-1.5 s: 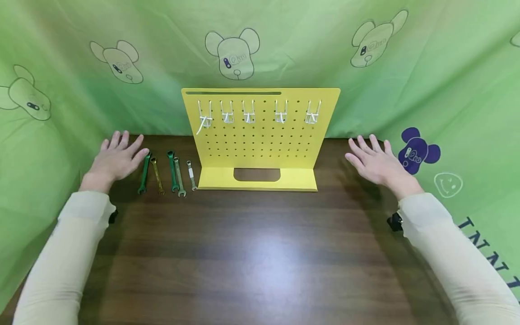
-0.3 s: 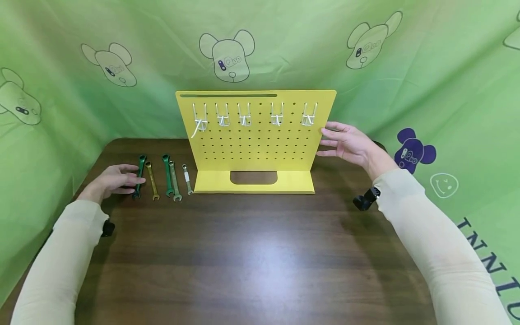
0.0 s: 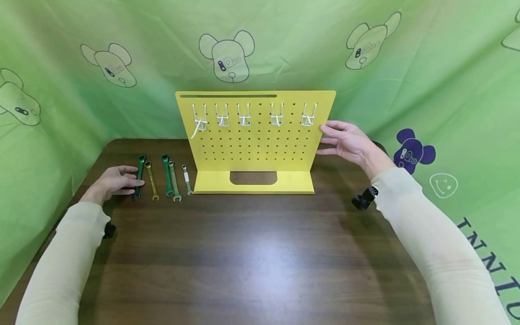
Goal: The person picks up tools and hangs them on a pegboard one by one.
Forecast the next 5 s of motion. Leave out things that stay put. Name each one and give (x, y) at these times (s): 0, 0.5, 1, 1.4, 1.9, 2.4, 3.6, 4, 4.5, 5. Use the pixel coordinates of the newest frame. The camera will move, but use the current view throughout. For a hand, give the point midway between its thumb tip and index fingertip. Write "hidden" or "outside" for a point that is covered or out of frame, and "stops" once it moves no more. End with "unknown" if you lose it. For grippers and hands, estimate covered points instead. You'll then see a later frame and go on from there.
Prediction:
green combination wrench: (139, 177) (139, 178) (137, 178) (135, 176) (141, 169) (178, 176) (285, 160) (299, 154) (305, 153) (304, 152)
left hand: (154, 175) (154, 175) (152, 173) (150, 175) (162, 168) (194, 178) (303, 163) (318, 156) (323, 155) (323, 152)

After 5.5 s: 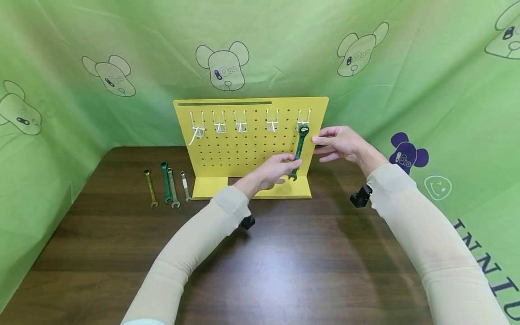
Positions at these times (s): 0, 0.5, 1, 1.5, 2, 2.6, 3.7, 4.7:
left hand: (314, 162) (312, 166) (312, 163) (299, 170) (231, 171) (162, 176) (163, 182) (166, 187)

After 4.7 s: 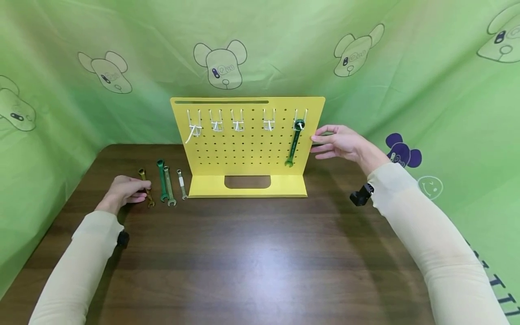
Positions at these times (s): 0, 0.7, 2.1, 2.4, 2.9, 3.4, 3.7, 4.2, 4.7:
gold combination wrench: (146, 188) (144, 187) (208, 185) (227, 184) (257, 175) (267, 163) (266, 158) stops
left hand: (162, 185) (158, 180) (223, 179) (244, 179) (274, 171) (282, 159) (282, 155) stops

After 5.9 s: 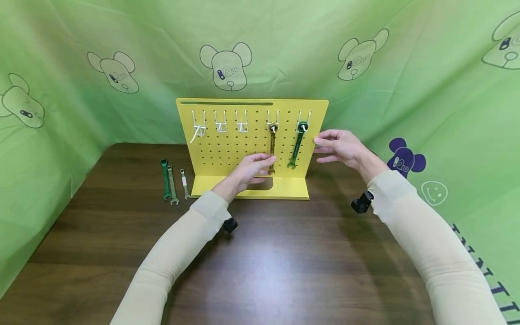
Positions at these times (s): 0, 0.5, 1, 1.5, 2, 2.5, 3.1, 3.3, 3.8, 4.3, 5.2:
left hand: (289, 158) (284, 158) (280, 170) (247, 171) (188, 170) (177, 177) (176, 176) (177, 175) (179, 175) (180, 178) (180, 180)

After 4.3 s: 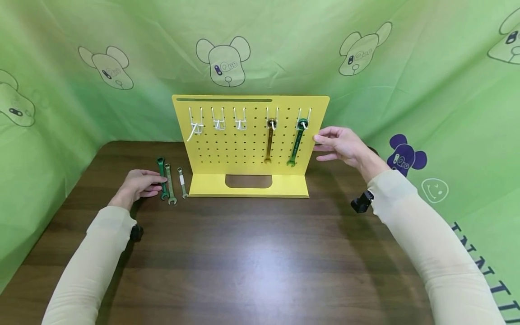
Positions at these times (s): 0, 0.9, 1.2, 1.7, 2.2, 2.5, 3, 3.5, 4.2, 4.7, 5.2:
green combination wrench: (162, 179) (161, 180) (157, 180) (157, 181) (161, 179) (174, 183) (201, 183) (222, 172) (238, 156) (241, 154) (238, 149)
left hand: (177, 177) (177, 179) (174, 179) (173, 178) (175, 178) (189, 182) (215, 185) (237, 174) (253, 159) (255, 157) (255, 154)

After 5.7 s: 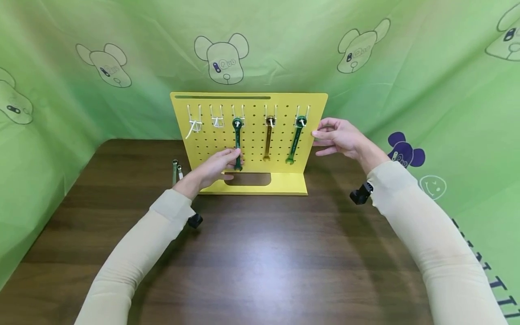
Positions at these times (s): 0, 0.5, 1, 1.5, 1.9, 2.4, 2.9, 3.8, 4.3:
plain silver combination wrench: (175, 176) (175, 176) (175, 176) (175, 176) (175, 176) (175, 176) (175, 176) (168, 181) (163, 183)
left hand: (256, 154) (257, 154) (250, 161) (215, 167) (176, 173) (177, 178) (181, 178) (186, 183) (183, 183)

